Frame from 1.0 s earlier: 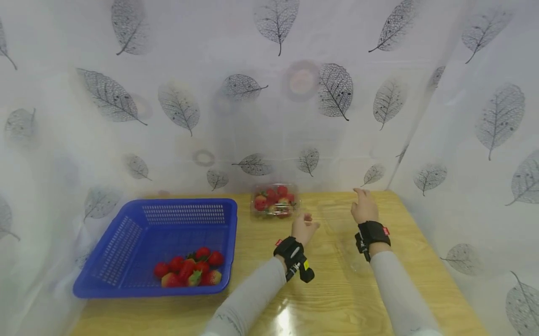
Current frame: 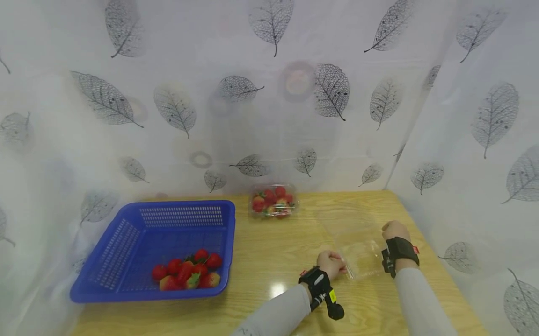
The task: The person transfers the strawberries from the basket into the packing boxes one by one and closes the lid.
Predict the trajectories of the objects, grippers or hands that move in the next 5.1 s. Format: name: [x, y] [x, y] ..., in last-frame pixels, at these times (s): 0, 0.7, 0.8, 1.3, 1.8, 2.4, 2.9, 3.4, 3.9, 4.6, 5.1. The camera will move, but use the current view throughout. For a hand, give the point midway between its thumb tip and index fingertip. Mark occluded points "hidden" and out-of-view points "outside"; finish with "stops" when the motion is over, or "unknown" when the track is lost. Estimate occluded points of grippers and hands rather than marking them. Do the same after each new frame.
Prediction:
open clear clamshell box: [355, 243] [347, 252] [344, 254] [329, 260] [307, 263] [280, 262] stops
red strawberry: [200, 256] [200, 256] [200, 256] [200, 256] [200, 256] [200, 256] [200, 256] [200, 256] [200, 256] [200, 256] [203, 245]
left hand: [344, 262] [333, 272] [330, 273] [309, 279] [279, 279] [252, 277] [245, 276] [242, 284] [252, 276] [208, 244] [204, 261]
right hand: [387, 233] [380, 245] [378, 247] [364, 258] [339, 264] [313, 262] [308, 263] stops

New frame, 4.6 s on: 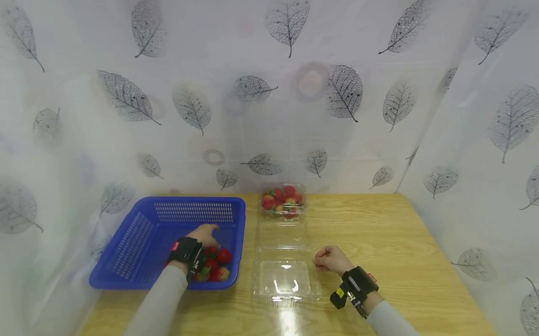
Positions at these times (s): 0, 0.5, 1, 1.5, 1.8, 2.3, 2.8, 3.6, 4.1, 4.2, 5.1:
red strawberry: [211, 250] [214, 240] [217, 230] [220, 219] [246, 212] [292, 248] [297, 279] [294, 279] [288, 278] stops
left hand: [219, 240] [214, 255] [216, 254] [224, 225] [252, 214] [297, 248] [298, 282] [299, 277] [276, 221] [266, 217] [227, 254]

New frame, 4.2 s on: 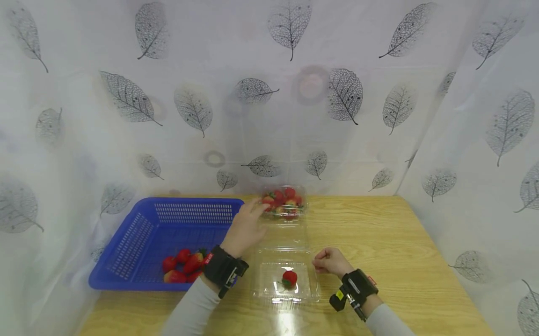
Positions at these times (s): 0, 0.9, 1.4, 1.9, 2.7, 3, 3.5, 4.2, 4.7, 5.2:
red strawberry: [224, 256] [224, 256] [227, 256] [227, 254] [261, 217] [290, 240] [306, 275] [301, 277] stops
left hand: [267, 218] [227, 255] [224, 264] [223, 262] [263, 220] [291, 242] [306, 278] [302, 280] [296, 251] [241, 221]

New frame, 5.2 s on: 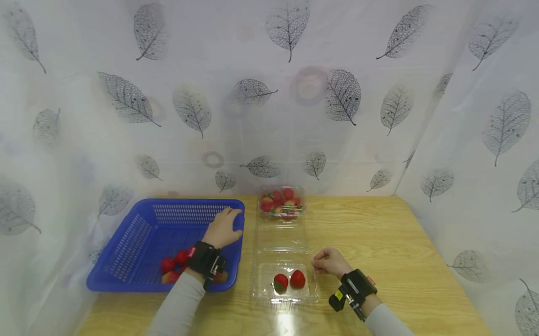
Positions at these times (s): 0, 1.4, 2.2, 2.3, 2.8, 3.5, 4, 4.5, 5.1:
large red strawberry: hidden hidden [220, 219] [229, 213] [282, 232] [293, 282] [287, 290] stops
left hand: [240, 222] [195, 261] [222, 221] [233, 214] [286, 233] [294, 285] [288, 289] [293, 266] [245, 217]

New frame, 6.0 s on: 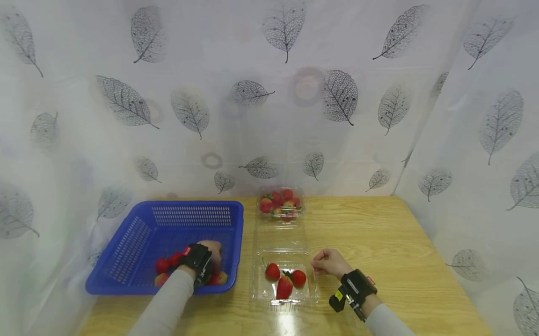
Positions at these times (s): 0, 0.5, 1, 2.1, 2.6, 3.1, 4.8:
red strawberry: [216, 250] [220, 232] [223, 215] [299, 271] [297, 285] [292, 288] [291, 288]
left hand: [217, 266] [211, 268] [227, 218] [303, 270] [299, 290] [294, 292] unknown

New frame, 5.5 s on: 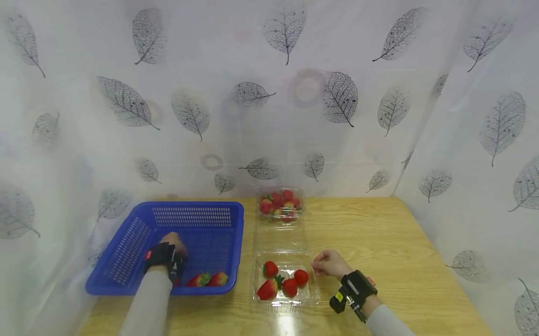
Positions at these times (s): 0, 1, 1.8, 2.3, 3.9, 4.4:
red strawberry: hidden [267, 223] [287, 277] stops
left hand: [181, 255] [271, 223] [290, 279] [288, 284] [182, 237] unknown

